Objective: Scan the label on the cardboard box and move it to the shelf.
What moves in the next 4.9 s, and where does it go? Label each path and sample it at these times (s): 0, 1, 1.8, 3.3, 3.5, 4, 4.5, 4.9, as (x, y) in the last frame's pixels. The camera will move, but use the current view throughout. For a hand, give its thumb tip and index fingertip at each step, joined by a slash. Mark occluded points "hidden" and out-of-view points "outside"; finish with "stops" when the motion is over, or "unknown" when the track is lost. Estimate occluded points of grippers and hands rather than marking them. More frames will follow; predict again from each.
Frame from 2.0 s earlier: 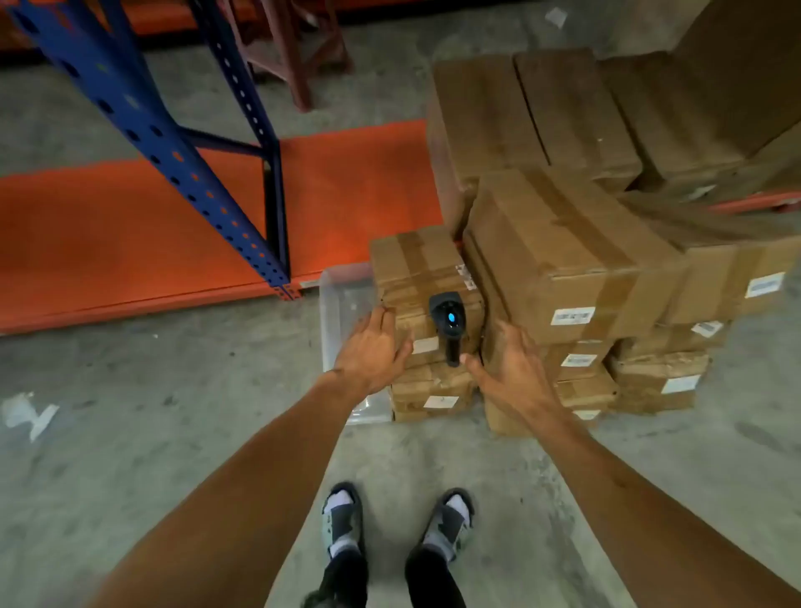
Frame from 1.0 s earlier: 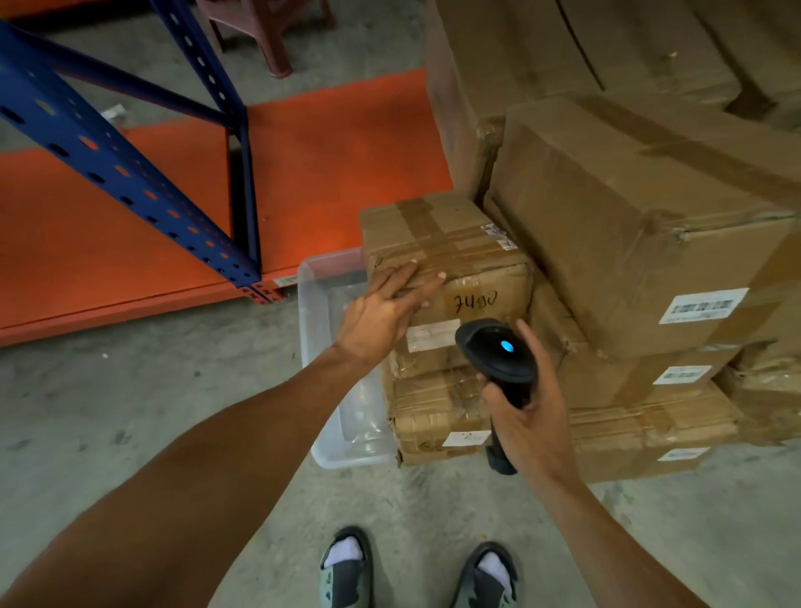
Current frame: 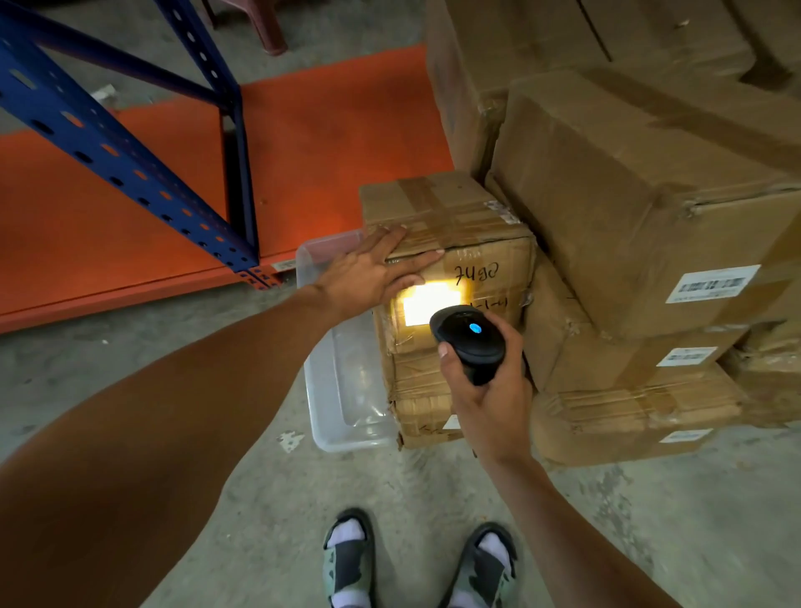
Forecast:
black handheld barcode scanner: (472, 346) (507, 373) (470, 343) hidden (483, 367) stops
small cardboard box marked 7490: (448, 257) (388, 285) (382, 286) (315, 265) (250, 223) hidden hidden hidden
left hand: (418, 279)/(435, 242) (305, 330)/(346, 307) (313, 336)/(344, 311) (213, 256)/(209, 213) outside unknown
right hand: (444, 354)/(480, 318) (485, 373)/(520, 346) (436, 338)/(480, 300) (326, 255)/(383, 214) (235, 190)/(348, 93) unknown

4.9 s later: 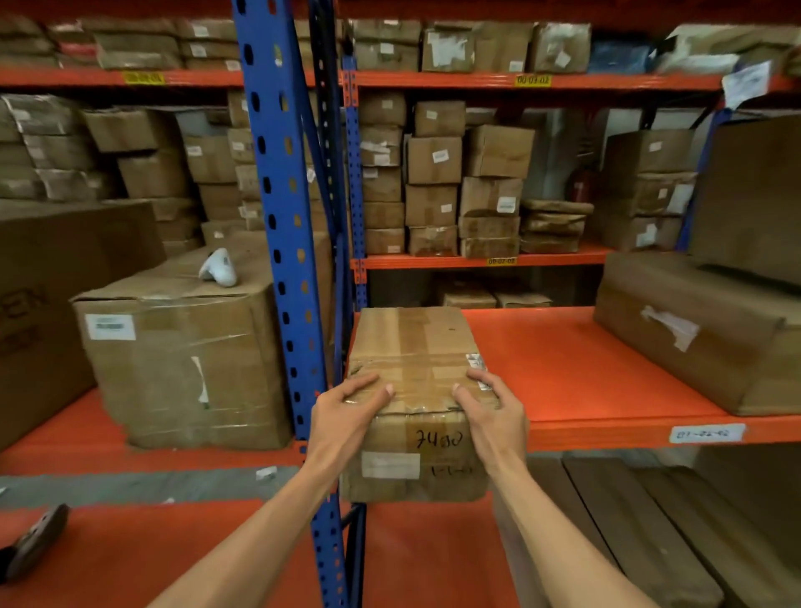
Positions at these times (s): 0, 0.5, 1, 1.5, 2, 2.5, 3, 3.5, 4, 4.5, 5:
small cardboard box marked 7490: (416, 399) (410, 377) (385, 356) (387, 350) (375, 376) (375, 376) hidden hidden hidden hidden hidden
left hand: (394, 387)/(381, 372) (382, 419)/(381, 380) (354, 385)/(361, 351) (351, 382)/(359, 345) (428, 520)/(403, 496) outside outside outside outside outside outside
right hand: (456, 385)/(465, 370) (429, 429)/(441, 385) (405, 398)/(415, 356) (402, 397)/(412, 353) (480, 520)/(490, 492) outside outside outside outside outside outside

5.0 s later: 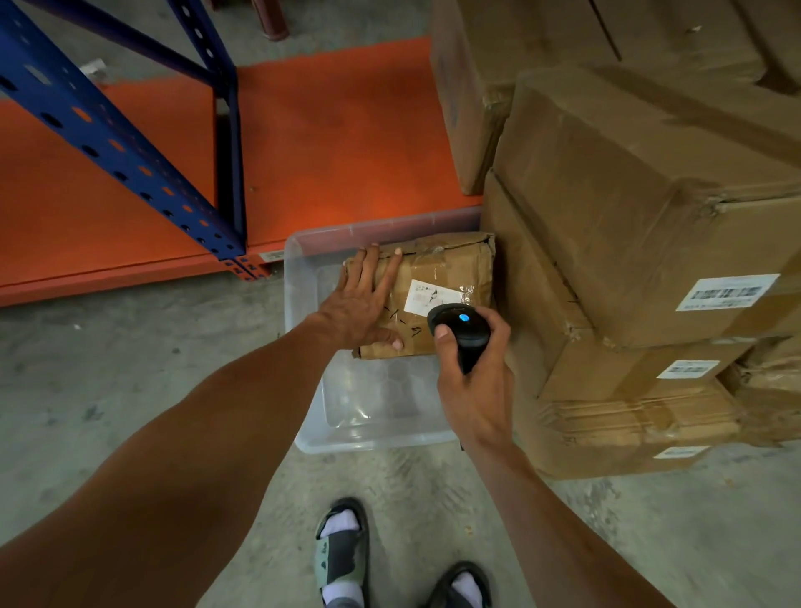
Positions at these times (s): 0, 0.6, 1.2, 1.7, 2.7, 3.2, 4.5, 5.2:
black handheld barcode scanner: (462, 338) (449, 332) (456, 333) (579, 206) (739, 107) (706, 133) stops
small worn cardboard box with tilted label: (423, 295) (419, 293) (419, 293) (423, 266) (412, 238) (406, 242) (409, 321) hidden
left hand: (407, 345)/(393, 250) (402, 343)/(390, 252) (401, 341)/(390, 249) (392, 295)/(385, 230) (391, 273)/(382, 199) (386, 280)/(376, 207) (388, 311)/(364, 290) unknown
right hand: (442, 331)/(473, 310) (430, 331)/(463, 306) (435, 356)/(469, 306) (546, 226)/(602, 164) (694, 112)/outside (439, 175)/(474, 168) (442, 311)/(467, 295) unknown

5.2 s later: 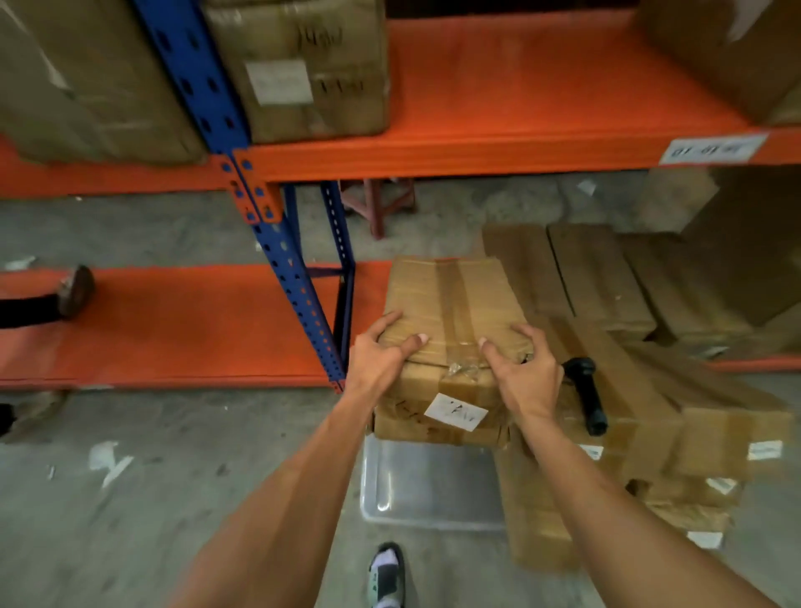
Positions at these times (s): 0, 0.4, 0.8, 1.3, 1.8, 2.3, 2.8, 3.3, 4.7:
black handheld barcode scanner: (586, 392) (586, 392) (586, 392) (586, 392) (586, 392) (586, 392) (586, 392) (586, 392) (626, 418)
small worn cardboard box with tilted label: (448, 351) (521, 298) outside outside outside outside outside outside hidden
left hand: (428, 338)/(406, 314) (490, 275)/(450, 227) outside outside outside outside outside (456, 204)/(428, 192) (572, 415)/(566, 391)
right hand: (485, 338)/(510, 324) (599, 279)/(637, 255) outside outside outside outside outside (547, 183)/(581, 165) (623, 411)/(638, 394)

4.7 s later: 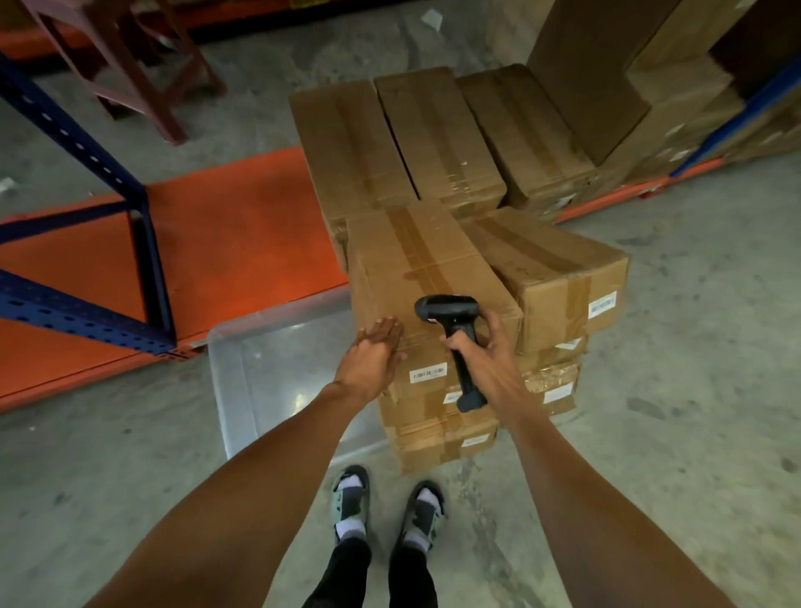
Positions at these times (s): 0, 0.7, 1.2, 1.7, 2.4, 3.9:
black handheld barcode scanner: (457, 338) (486, 437) (472, 433) (469, 438) (484, 419) (442, 352)
long taped cardboard box with barcode label: (423, 286) (423, 286) (423, 286) (423, 286) (377, 308) (367, 314)
left hand: (403, 348)/(396, 319) (421, 359)/(407, 320) (418, 358)/(408, 320) (417, 358)/(408, 321) (327, 369)/(331, 333) (290, 375)/(298, 340)
right hand: (445, 339)/(464, 309) (460, 435)/(482, 400) (448, 432)/(470, 406) (443, 434)/(466, 404) (460, 416)/(492, 390) (429, 337)/(462, 327)

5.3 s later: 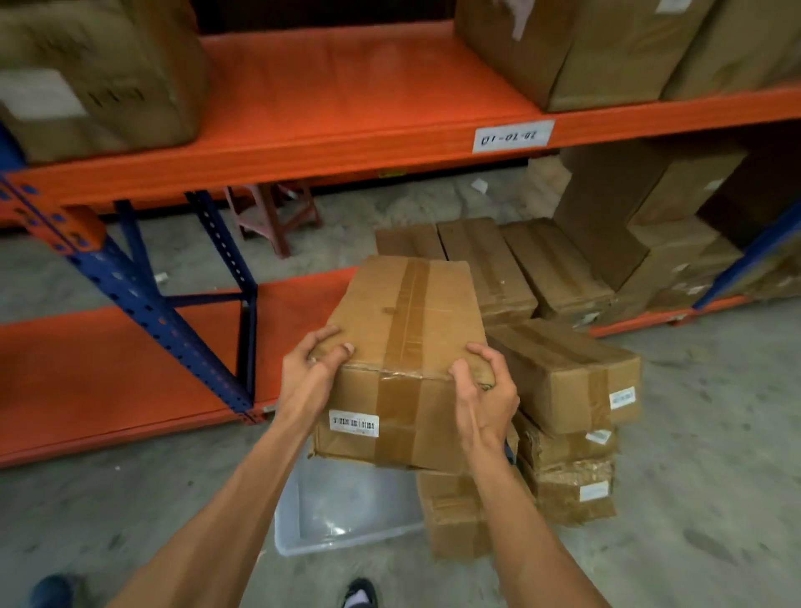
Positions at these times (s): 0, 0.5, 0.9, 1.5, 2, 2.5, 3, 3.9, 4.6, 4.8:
black handheld barcode scanner: (508, 453) (508, 453) (508, 453) (508, 453) (508, 453) (508, 453) (508, 453) (508, 453) (491, 412) (493, 415)
long taped cardboard box with barcode label: (403, 361) (532, 322) (393, 142) (255, 53) (263, 34) (262, 14) (261, 17) (273, 93) hidden hidden
left hand: (350, 348)/(346, 330) (429, 314)/(406, 267) (195, 58)/(177, 19) outside (228, 65)/outside (221, 30)/outside (222, 35)/outside (422, 402)/(392, 382) (463, 446)/(446, 423) (462, 449)/(446, 422)
right hand: (456, 363)/(465, 345) (739, 341)/(722, 291) (616, 47)/(593, 16) outside (306, 68)/outside (291, 40)/outside (288, 42)/outside (491, 387)/(510, 367) (481, 420)/(504, 397) (487, 421)/(506, 397)

